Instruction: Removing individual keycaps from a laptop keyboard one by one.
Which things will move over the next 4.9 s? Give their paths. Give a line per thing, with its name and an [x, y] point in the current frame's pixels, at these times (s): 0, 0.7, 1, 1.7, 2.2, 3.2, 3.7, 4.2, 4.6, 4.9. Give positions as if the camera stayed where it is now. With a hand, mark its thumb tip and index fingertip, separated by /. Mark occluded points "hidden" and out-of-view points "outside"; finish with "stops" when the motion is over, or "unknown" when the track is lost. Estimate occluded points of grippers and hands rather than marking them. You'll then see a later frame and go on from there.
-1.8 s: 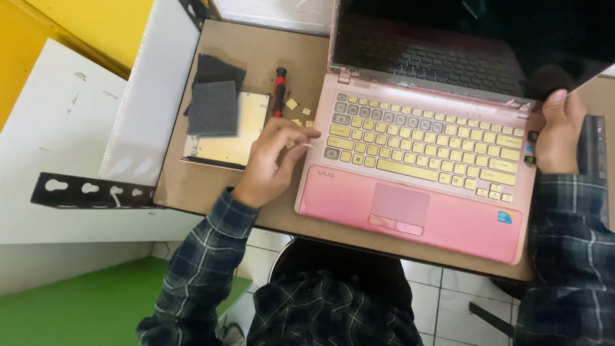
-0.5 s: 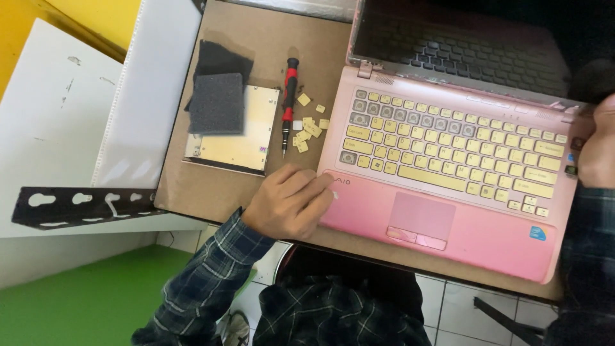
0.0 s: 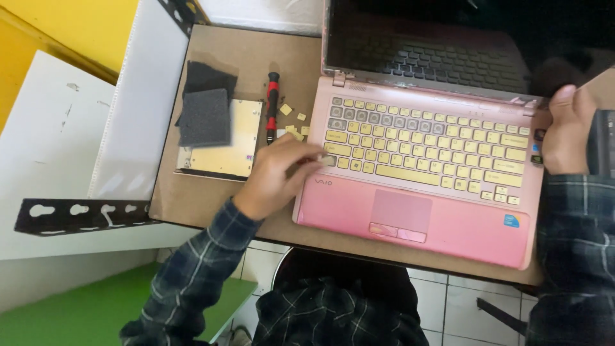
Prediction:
left hand: [322, 165]/[325, 152] [329, 178]/[330, 165] [333, 182]/[332, 172] [334, 161]/[342, 139] [339, 149]/[343, 140] [344, 155]/[340, 151] [344, 153]/[337, 143] [342, 150]/[339, 138] [339, 145]/[342, 126] [336, 166]/[339, 141]

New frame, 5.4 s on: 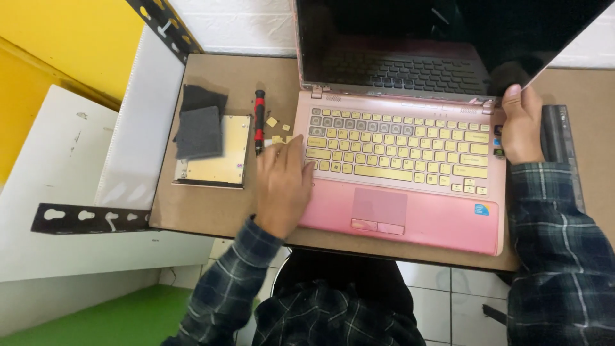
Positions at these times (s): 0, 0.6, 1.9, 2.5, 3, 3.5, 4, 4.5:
left hand: [312, 163]/[303, 140] [315, 159]/[309, 135] [319, 152]/[323, 132] [316, 146]/[313, 140] [321, 137]/[319, 134] [323, 127]/[318, 122] [322, 136]/[318, 125] [313, 151]/[336, 135]

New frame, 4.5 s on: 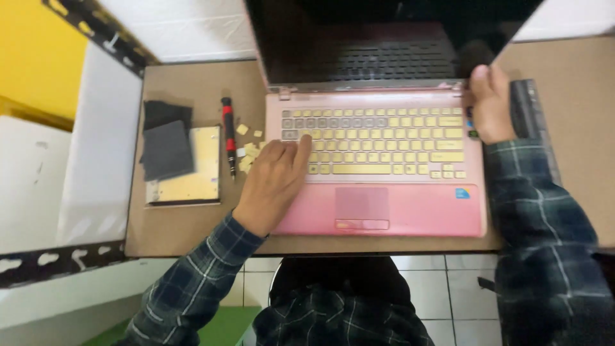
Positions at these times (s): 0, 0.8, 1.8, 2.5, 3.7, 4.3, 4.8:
small yellow keycap: [297, 113] [297, 113] hidden hidden [294, 113] [249, 115] hidden
left hand: [285, 157]/[306, 137] [395, 186]/[385, 122] [295, 118]/[295, 87] [276, 123]/[302, 103] [290, 110]/[289, 104] [245, 110]/[250, 107] [294, 105]/[299, 96]

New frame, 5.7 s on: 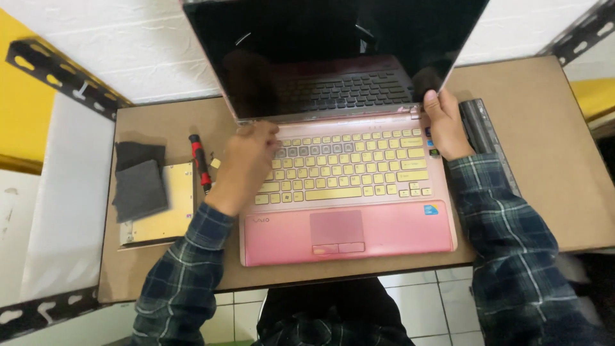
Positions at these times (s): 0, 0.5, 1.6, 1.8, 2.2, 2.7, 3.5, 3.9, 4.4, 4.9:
small yellow keycap: hidden [214, 134] hidden hidden hidden hidden [231, 142] stops
small yellow keycap: [291, 142] [291, 142] hidden hidden hidden [261, 125] [216, 139] stops
left hand: [277, 143]/[276, 129] [217, 135]/[221, 128] [287, 140]/[283, 138] [292, 145]/[291, 144] [298, 144]/[289, 144] [264, 130]/[261, 124] [202, 138]/[212, 144] [295, 148]/[298, 123] [300, 143]/[295, 124] [299, 145]/[297, 131]
right hand: [430, 96]/[418, 84] [429, 90]/[423, 98] [432, 89]/[422, 88] [434, 95]/[423, 84] [431, 97]/[418, 86] [433, 96]/[419, 89] [430, 94]/[421, 88] [433, 94]/[425, 85] [432, 98]/[418, 87] [431, 101]/[415, 92]

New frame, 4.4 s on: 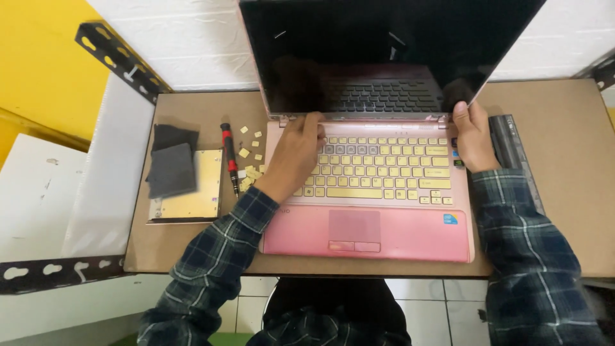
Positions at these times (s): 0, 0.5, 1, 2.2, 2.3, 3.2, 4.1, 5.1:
small yellow keycap: hidden hidden hidden [244, 127] [248, 127] [246, 142] stops
left hand: [325, 139]/[323, 120] [324, 140]/[323, 126] [319, 138]/[322, 117] [239, 124]/[238, 115] [243, 124]/[241, 116] [335, 146]/[338, 125] [332, 143]/[342, 129] [331, 150]/[344, 130]

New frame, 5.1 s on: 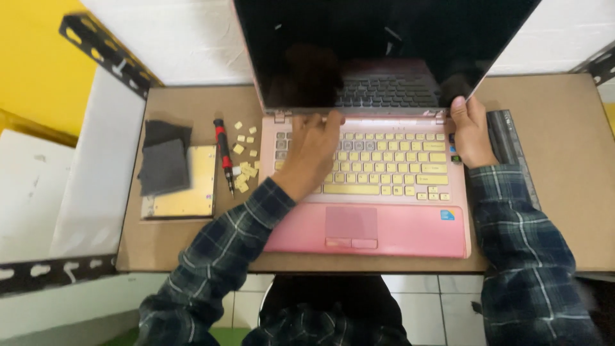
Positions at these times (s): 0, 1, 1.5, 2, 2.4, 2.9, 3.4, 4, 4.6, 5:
small yellow keycap: [338, 135] [338, 135] [323, 127] [305, 118] [289, 109] [225, 131] [227, 133] stops
left hand: [327, 146]/[341, 126] [243, 116]/[248, 113] [324, 140]/[343, 123] [319, 147]/[338, 128] [299, 126]/[292, 103] [221, 132]/[225, 110] [223, 125]/[224, 128] [333, 144]/[347, 126] [350, 140]/[347, 143] [288, 119]/[287, 98]
right hand: [460, 100]/[447, 87] [457, 97]/[446, 96] [456, 92]/[444, 91] [455, 95]/[447, 94] [457, 97]/[450, 108] [453, 96]/[446, 95] [458, 96]/[446, 96] [454, 96]/[444, 95] [456, 95]/[444, 97] [458, 98]/[449, 96]

